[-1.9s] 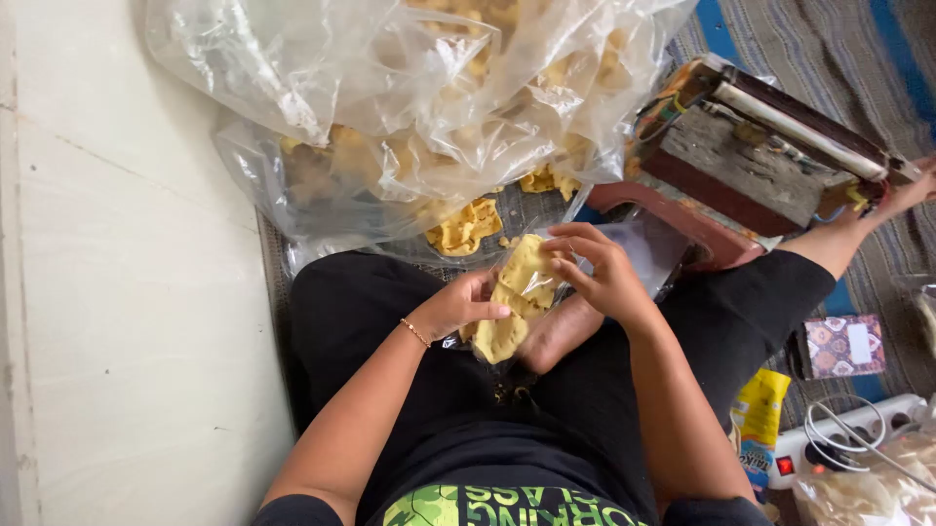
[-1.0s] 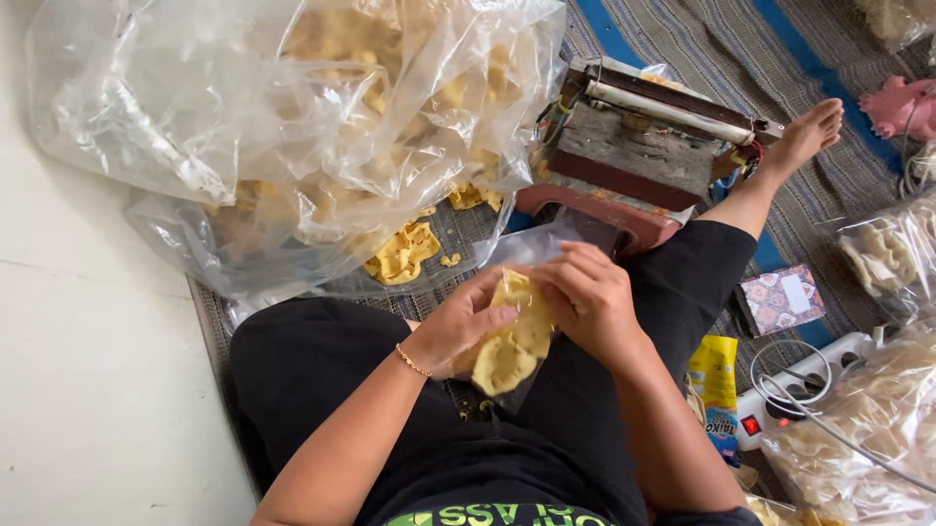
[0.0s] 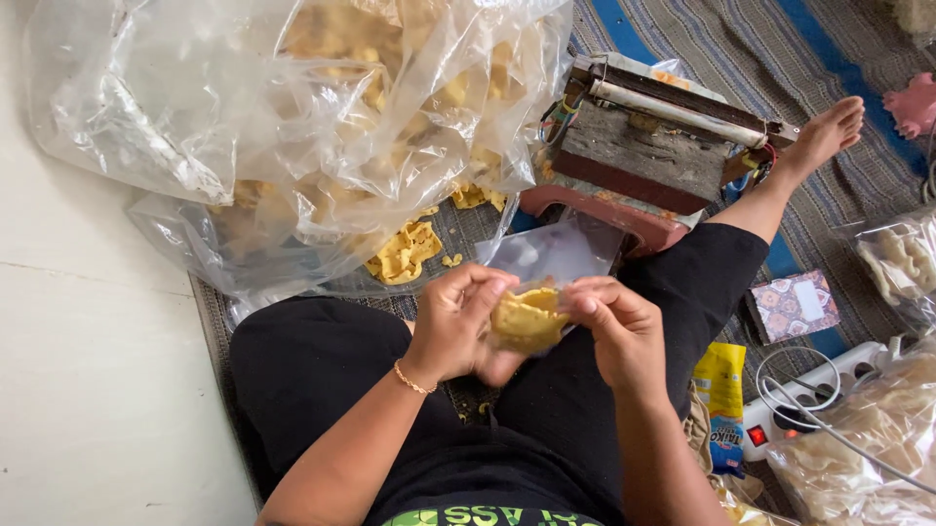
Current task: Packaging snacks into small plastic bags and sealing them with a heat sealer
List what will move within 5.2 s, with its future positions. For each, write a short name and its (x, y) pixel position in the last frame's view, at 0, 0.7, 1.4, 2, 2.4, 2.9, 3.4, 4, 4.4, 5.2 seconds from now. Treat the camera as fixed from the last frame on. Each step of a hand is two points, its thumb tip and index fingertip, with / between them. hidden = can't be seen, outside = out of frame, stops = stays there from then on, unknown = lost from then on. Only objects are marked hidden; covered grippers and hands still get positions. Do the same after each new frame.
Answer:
small clear bag filled with yellow crackers: (528, 316) (550, 299) (631, 195) (633, 195) (632, 197) (621, 256) (570, 329) (550, 363) (599, 453) hidden
left hand: (504, 284)/(513, 283) (515, 282)/(525, 263) (620, 127)/(620, 133) (617, 126)/(616, 129) (620, 123)/(617, 125) (630, 244)/(635, 241) (541, 289)/(546, 291) (539, 392)/(552, 308) (546, 410)/(511, 408) (521, 295)/(517, 285)
right hand: (586, 300)/(581, 306) (588, 311)/(600, 298) (691, 158)/(688, 164) (695, 155)/(693, 160) (697, 155)/(695, 162) (633, 242)/(632, 236) (626, 300)/(611, 295) (509, 417)/(508, 379) (412, 425)/(417, 386) (753, 434)/(683, 350)

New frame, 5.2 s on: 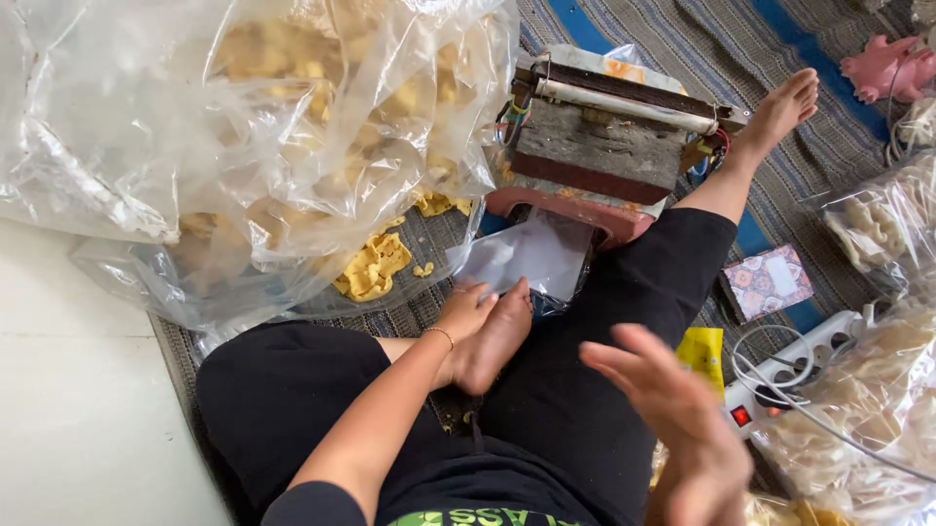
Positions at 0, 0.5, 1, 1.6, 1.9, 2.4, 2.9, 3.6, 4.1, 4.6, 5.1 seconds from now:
small clear plastic bag: hidden (487, 323) (477, 336) (368, 378) (336, 332) (371, 322) (301, 350) (312, 347) (298, 344) stops
bunch of large yellow crackers: (373, 266) (373, 266) (373, 266) (373, 266) (373, 266) (373, 266) (373, 266) (373, 266) (400, 253) (407, 258) (434, 249)
left hand: (496, 294)/(492, 283) (487, 330)/(483, 299) (456, 345)/(448, 304) (330, 339)/(337, 334) (303, 334)/(304, 336) (350, 314)/(352, 313) (243, 329)/(270, 337) (269, 340)/(272, 341) (250, 339)/(258, 339) stops
right hand: (720, 424)/(647, 344) (554, 326)/(556, 283) (507, 335)/(515, 334) (499, 333)/(490, 315) (626, 341)/(619, 333) (638, 463)/(636, 430) (660, 442)/(664, 442) (342, 298)/(325, 287) (399, 278)/(391, 262) (416, 256)/(427, 234) (448, 242)/(454, 237)

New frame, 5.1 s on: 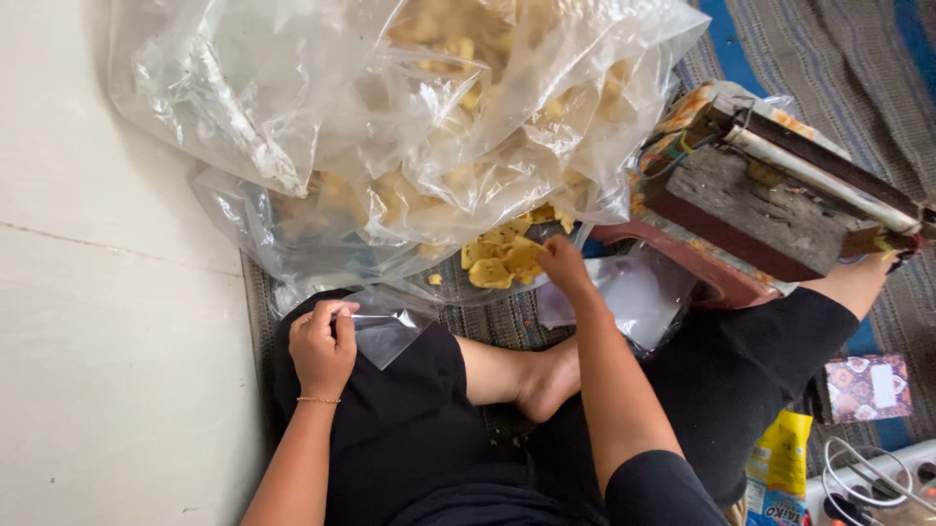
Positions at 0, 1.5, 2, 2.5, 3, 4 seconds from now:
small clear plastic bag: (389, 324) (602, 407) (599, 400) (587, 408) (588, 418) (553, 404)
bunch of large yellow crackers: (518, 257) (642, 389) (653, 378) (632, 382) (618, 386) (605, 418)
left hand: (344, 311)/(350, 313) (596, 383)/(626, 365) (601, 376)/(625, 356) (600, 385)/(624, 355) (609, 381)/(629, 343) (571, 366)/(606, 353)
right hand: (535, 255)/(540, 250) (660, 391)/(664, 379) (651, 402)/(672, 368) (662, 395)/(652, 385) (659, 393)/(640, 385) (655, 441)/(619, 427)

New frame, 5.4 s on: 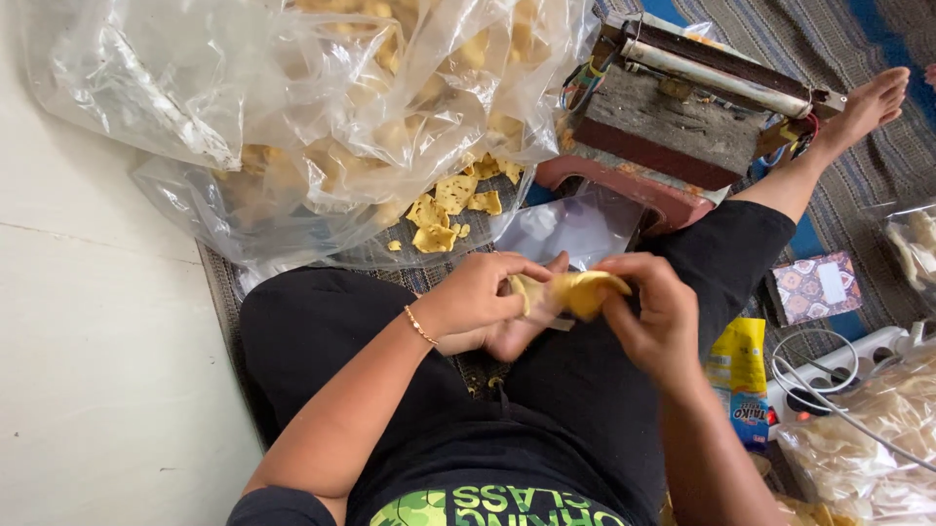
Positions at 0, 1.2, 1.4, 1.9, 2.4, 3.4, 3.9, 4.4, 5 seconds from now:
small clear plastic bag: (524, 310) (505, 389) (468, 376) (450, 304) (501, 305) (605, 351) (541, 377) (418, 300) (448, 257)
bunch of large yellow crackers: (567, 294) (472, 401) (453, 396) (446, 317) (491, 313) (563, 367) (523, 398) (426, 332) (445, 266)
curled yellow cracker piece: (434, 238) (434, 238) (434, 238) (458, 210) (555, 237) (642, 334) (558, 359) (416, 289) hidden
small yellow cracker piece: (486, 203) (486, 203) (486, 203) (486, 203) (486, 203) (486, 203) (486, 203) (482, 200) (490, 235)
left hand: (513, 300)/(547, 278) (463, 418)/(498, 393) (440, 419)/(476, 381) (445, 349)/(459, 303) (496, 348)/(502, 282) (612, 358)/(621, 312) (557, 382)/(566, 346) (413, 308)/(421, 263) (462, 287)/(451, 232)
right hand: (595, 300)/(598, 276) (554, 275)/(543, 274) (463, 239)/(461, 230) (467, 221)/(465, 216) (582, 234)/(570, 229) (697, 350)/(647, 320) (573, 328)/(566, 329) (493, 200)/(492, 195) (511, 223)/(516, 229)

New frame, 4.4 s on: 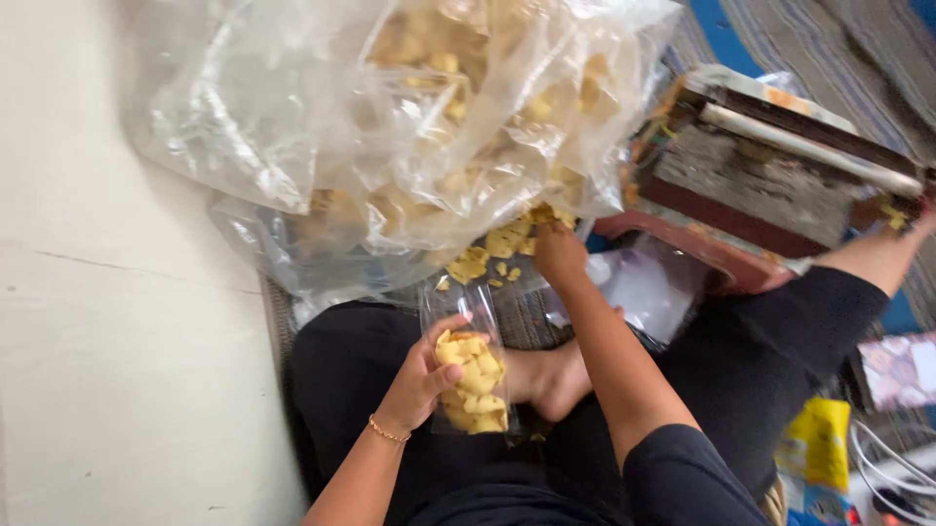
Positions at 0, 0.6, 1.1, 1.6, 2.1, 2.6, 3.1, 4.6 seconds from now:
small clear plastic bag: (468, 362) (502, 318) (519, 369) (531, 371) (536, 395) (537, 381) (545, 375) (602, 356)
bunch of large yellow crackers: (474, 397) (496, 326) (502, 387) (511, 388) (517, 412) (519, 397) (526, 390) (598, 360)
small yellow cracker piece: (532, 244) (548, 301) (549, 339) hidden hidden hidden hidden hidden
left hand: (463, 374)/(472, 319) (513, 350)/(505, 292) (541, 376)/(540, 321) (556, 381)/(556, 324) (568, 375)/(577, 338) (569, 377)/(570, 335) (571, 370)/(570, 329) (555, 331)/(572, 316)
right hand: (544, 245)/(543, 239) (571, 290)/(576, 297) (571, 328)/(571, 326) (581, 347)/(598, 351) (577, 363)/(570, 358) (588, 381)/(598, 370) (605, 359)/(606, 362) (651, 367)/(664, 367)

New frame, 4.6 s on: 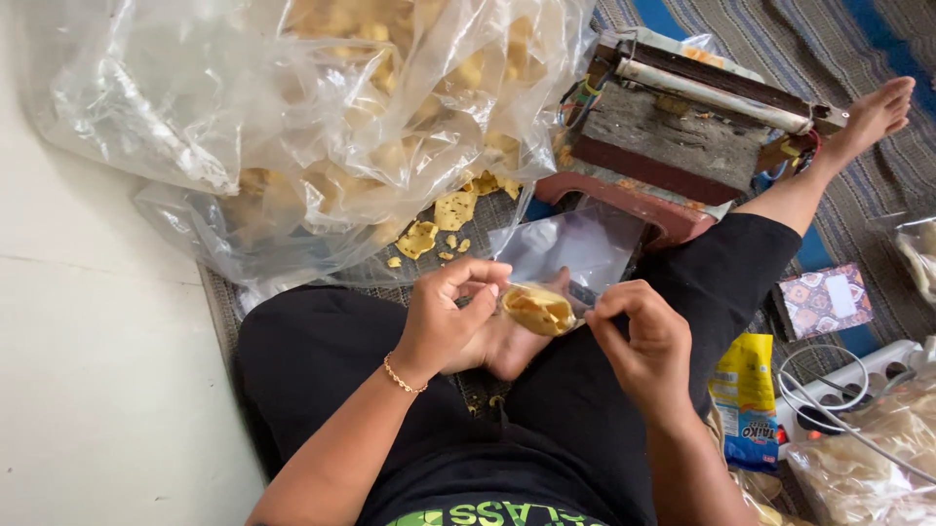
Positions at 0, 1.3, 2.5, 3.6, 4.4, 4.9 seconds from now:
small clear plastic bag: (540, 307) (659, 185) (541, 352) hidden hidden hidden
small clear plastic bag: hidden hidden hidden hidden (496, 345) (472, 334)
bunch of large yellow crackers: (537, 311) (647, 209) (532, 365) hidden hidden hidden
left hand: (494, 287)/(508, 271) (649, 109)/(645, 112) (511, 312)/(517, 309) (539, 292)/(526, 272) (479, 356)/(466, 310) (436, 328)/(442, 298)
right hand: (586, 313)/(596, 311) (735, 138)/(733, 145) (621, 316)/(609, 320) outside (527, 353)/(518, 340) unknown

